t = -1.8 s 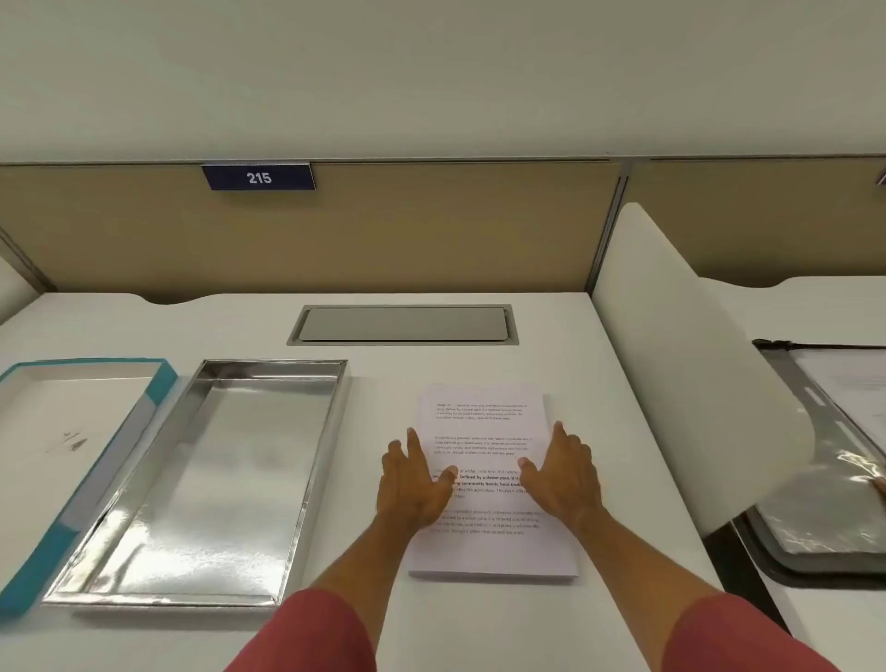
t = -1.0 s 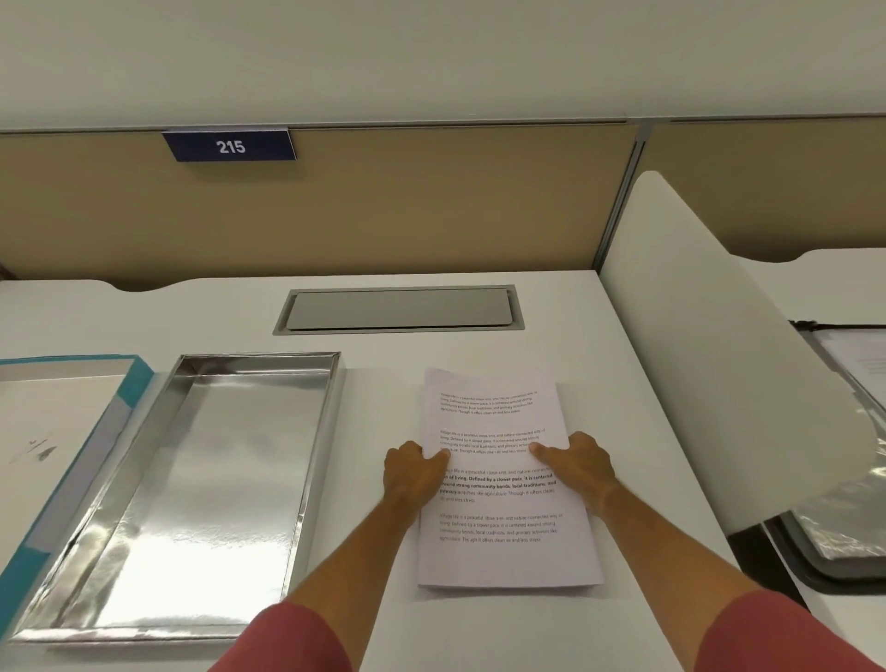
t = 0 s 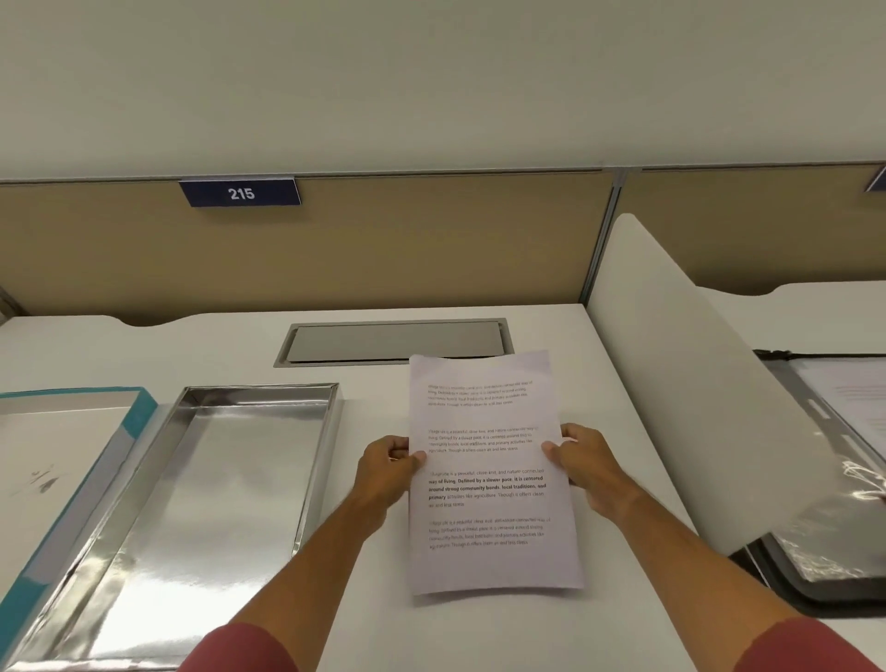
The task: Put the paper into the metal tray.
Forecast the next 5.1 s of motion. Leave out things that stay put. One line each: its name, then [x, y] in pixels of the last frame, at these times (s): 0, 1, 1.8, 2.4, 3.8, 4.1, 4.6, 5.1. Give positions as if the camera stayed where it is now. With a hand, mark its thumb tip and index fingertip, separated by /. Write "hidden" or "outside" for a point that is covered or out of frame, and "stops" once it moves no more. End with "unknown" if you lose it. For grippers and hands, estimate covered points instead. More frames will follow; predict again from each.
stack of printed white paper: [489, 468] [487, 429] [485, 443] [401, 455] [203, 509] [208, 506] [208, 512] [198, 511]
left hand: [419, 456]/[419, 451] [409, 423]/[411, 406] [403, 441]/[404, 431] [302, 445]/[307, 433] [157, 480]/[139, 494] [162, 484]/[149, 486] [171, 498]/[161, 482] [155, 601]/[148, 503]
right hand: [548, 446]/[539, 440] [550, 423]/[550, 398] [557, 434]/[553, 421] [477, 417]/[469, 410] [278, 480]/[272, 482] [280, 480]/[278, 477] [259, 495]/[254, 496] [199, 612]/[263, 512]

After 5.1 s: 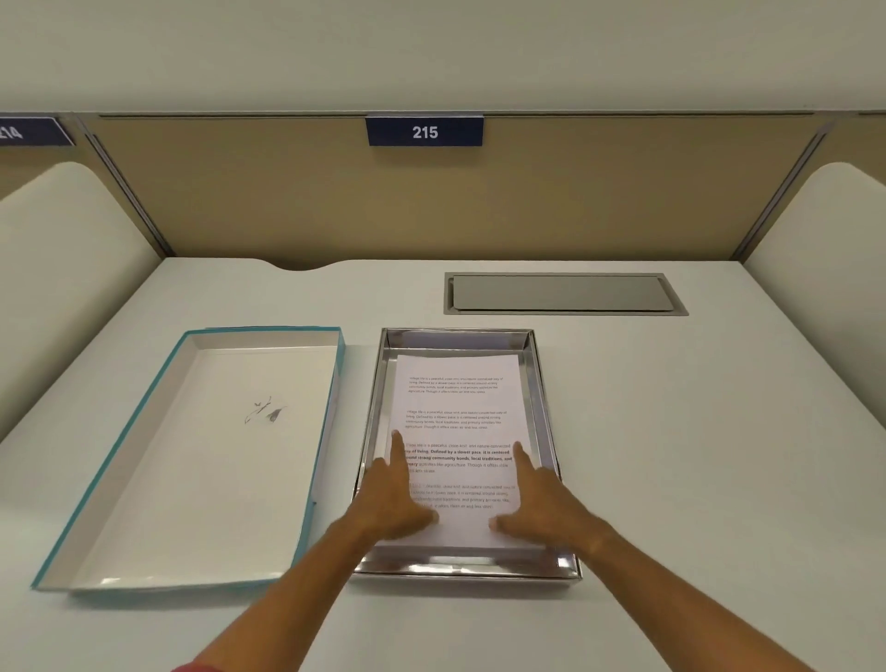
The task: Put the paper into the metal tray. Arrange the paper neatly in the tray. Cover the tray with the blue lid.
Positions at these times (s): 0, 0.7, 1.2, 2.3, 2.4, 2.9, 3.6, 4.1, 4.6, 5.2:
left hand: [440, 521]/[400, 434] [442, 544]/[397, 451] [364, 374]/[395, 410] [372, 372]/[398, 400] [372, 373]/[395, 401] [376, 371]/[400, 397] [384, 372]/[407, 395] [439, 412]/[415, 388] [388, 447]/[337, 388] [332, 455]/[309, 412]
right hand: [491, 532]/[513, 447] [503, 553]/[517, 451] [499, 405]/[501, 420] [466, 376]/[469, 356] [473, 368]/[480, 355] [507, 391]/[496, 412] [518, 386]/[502, 404] [495, 406]/[508, 404] [404, 456]/[437, 381] [327, 463]/[376, 395]

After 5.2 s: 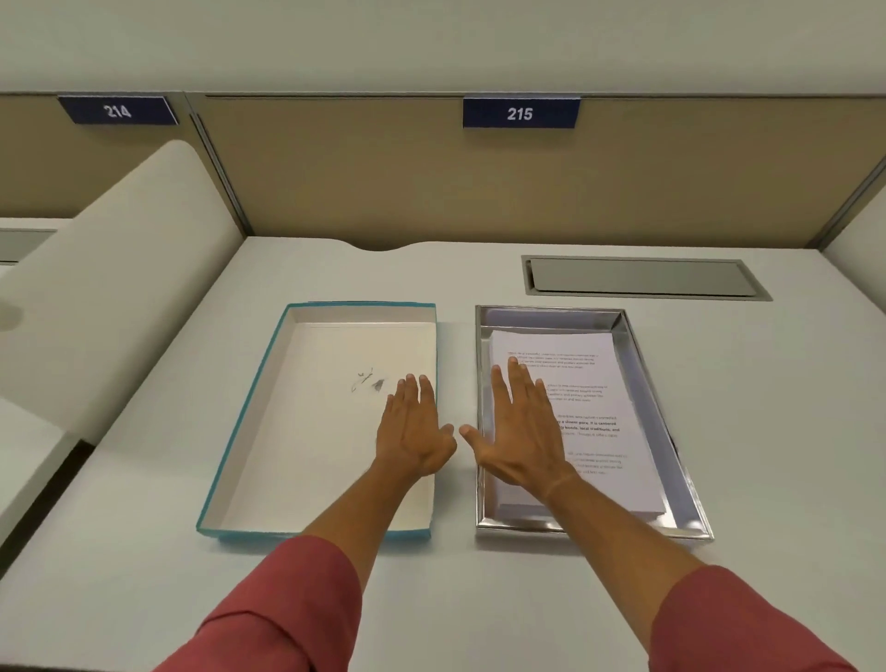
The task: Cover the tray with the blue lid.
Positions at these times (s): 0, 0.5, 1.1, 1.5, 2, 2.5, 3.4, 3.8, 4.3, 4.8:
blue box lid with white panel: [343, 409] [338, 397] [418, 270] [480, 287] [564, 350] [585, 390] [569, 397] stops
left hand: [451, 420]/[423, 380] [418, 379]/[417, 380] [315, 218]/[329, 209] [366, 299]/[373, 267] [473, 349]/[461, 369] [495, 389]/[485, 413] [484, 387]/[469, 366] [489, 392]/[466, 360] [533, 507]/[518, 401] [540, 455]/[507, 364]
right hand: [460, 424]/[498, 363] [476, 394]/[518, 349] [486, 333]/[465, 347] [568, 334]/[556, 334] [666, 354]/[671, 378] [675, 397]/[680, 415] [650, 395]/[651, 372] [640, 400]/[647, 371] [625, 521]/[598, 408] [594, 442]/[606, 361]

